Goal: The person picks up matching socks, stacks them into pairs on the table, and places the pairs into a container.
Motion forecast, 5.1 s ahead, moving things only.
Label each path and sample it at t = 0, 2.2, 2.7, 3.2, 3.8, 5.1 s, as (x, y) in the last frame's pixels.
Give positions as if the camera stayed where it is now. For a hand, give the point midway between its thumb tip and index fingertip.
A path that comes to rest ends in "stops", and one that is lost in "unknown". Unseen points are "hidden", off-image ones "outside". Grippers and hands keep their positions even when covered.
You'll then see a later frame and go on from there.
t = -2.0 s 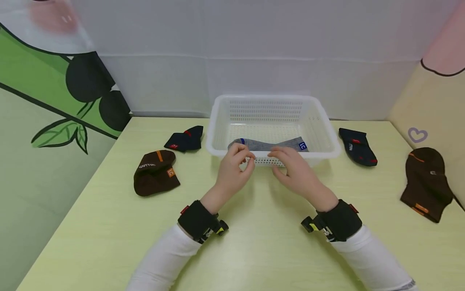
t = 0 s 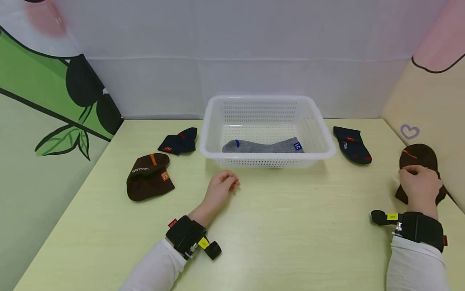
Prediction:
brown sock with orange marks: (421, 171) hidden (336, 198) (302, 197) (276, 195) (273, 192)
left hand: (231, 177) (232, 178) (232, 179) (231, 178) (233, 179) (238, 184)

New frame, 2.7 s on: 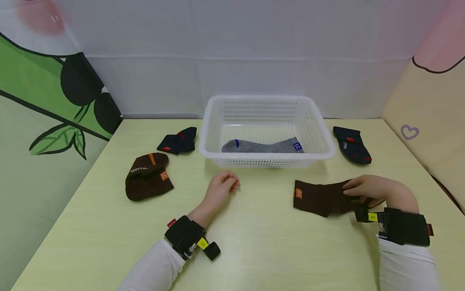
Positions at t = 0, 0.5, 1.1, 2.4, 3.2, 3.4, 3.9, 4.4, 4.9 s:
brown sock with orange marks: (336, 198) (302, 198) (276, 195) (273, 192) (257, 194) (257, 194) (257, 198) (253, 199) (249, 200)
left hand: (231, 179) (231, 178) (233, 179) (237, 184) (250, 186) (250, 183) (249, 179) (244, 186) (249, 189)
right hand: (336, 190) (302, 192) (277, 194) (297, 179) (266, 190) (263, 191) (260, 192) (260, 187) (257, 193)

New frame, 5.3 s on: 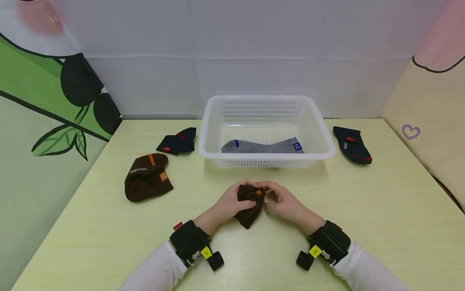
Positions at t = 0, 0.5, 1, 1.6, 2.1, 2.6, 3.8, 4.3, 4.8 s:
brown sock with orange marks: (251, 204) (249, 193) (256, 192) (257, 197) (264, 188) (266, 185) stops
left hand: (250, 194) (233, 176) (236, 172) (238, 181) (225, 171) (221, 170) (218, 177) (223, 181) (221, 178)
right hand: (253, 195) (257, 192) (266, 180) (259, 183) (282, 172) (290, 172) (294, 177) stops

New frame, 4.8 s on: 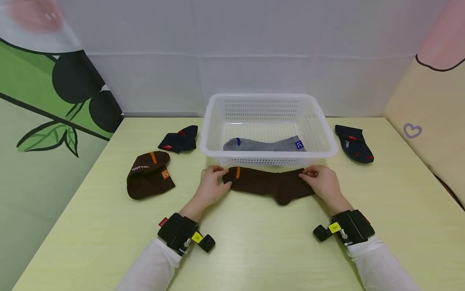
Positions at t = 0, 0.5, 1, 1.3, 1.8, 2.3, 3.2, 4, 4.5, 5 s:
brown sock with orange marks: (150, 175) (150, 175) (150, 175) (150, 175) (157, 172) (162, 182) (214, 221) (246, 236) (247, 238) (245, 240)
left hand: (223, 176) (220, 176) (213, 169) (191, 161) (155, 173) (161, 184) (203, 208) (231, 226) (237, 209) (234, 214)
right hand: (296, 174) (296, 172) (301, 169) (300, 169) (300, 169) (300, 170) (303, 168) (251, 221) (248, 223) (246, 220)

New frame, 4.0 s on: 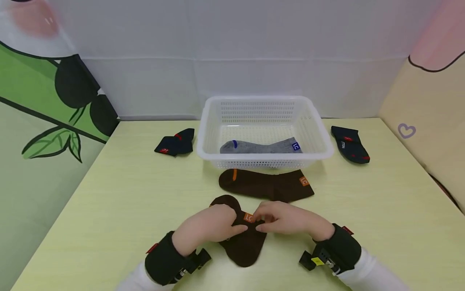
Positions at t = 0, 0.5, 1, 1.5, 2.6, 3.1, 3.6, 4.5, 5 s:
brown sock with orange marks: (243, 238) (245, 241) (243, 243) (250, 241) (276, 230) (273, 232) (272, 233) (269, 233) (270, 225)
left hand: (229, 229) (235, 211) (231, 217) (220, 216) (217, 214) (223, 238) (227, 241) (228, 241) (224, 228)
right hand: (249, 224) (246, 226) (244, 223) (261, 220) (300, 219) (300, 219) (294, 222) (289, 231) (296, 222)

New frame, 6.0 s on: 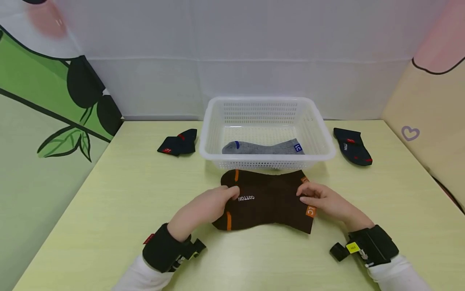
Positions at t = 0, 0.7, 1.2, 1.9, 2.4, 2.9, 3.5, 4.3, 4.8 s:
brown sock with orange marks: (267, 205) (268, 222) (269, 221) (268, 218) (271, 224) stops
left hand: (223, 199) (227, 229) (226, 228) (223, 213) (222, 204) (227, 206) (227, 216) (219, 214) (222, 215)
right hand: (291, 198) (292, 225) (289, 233) (285, 209) (290, 203) (299, 208) (293, 220) (304, 219) (305, 219)

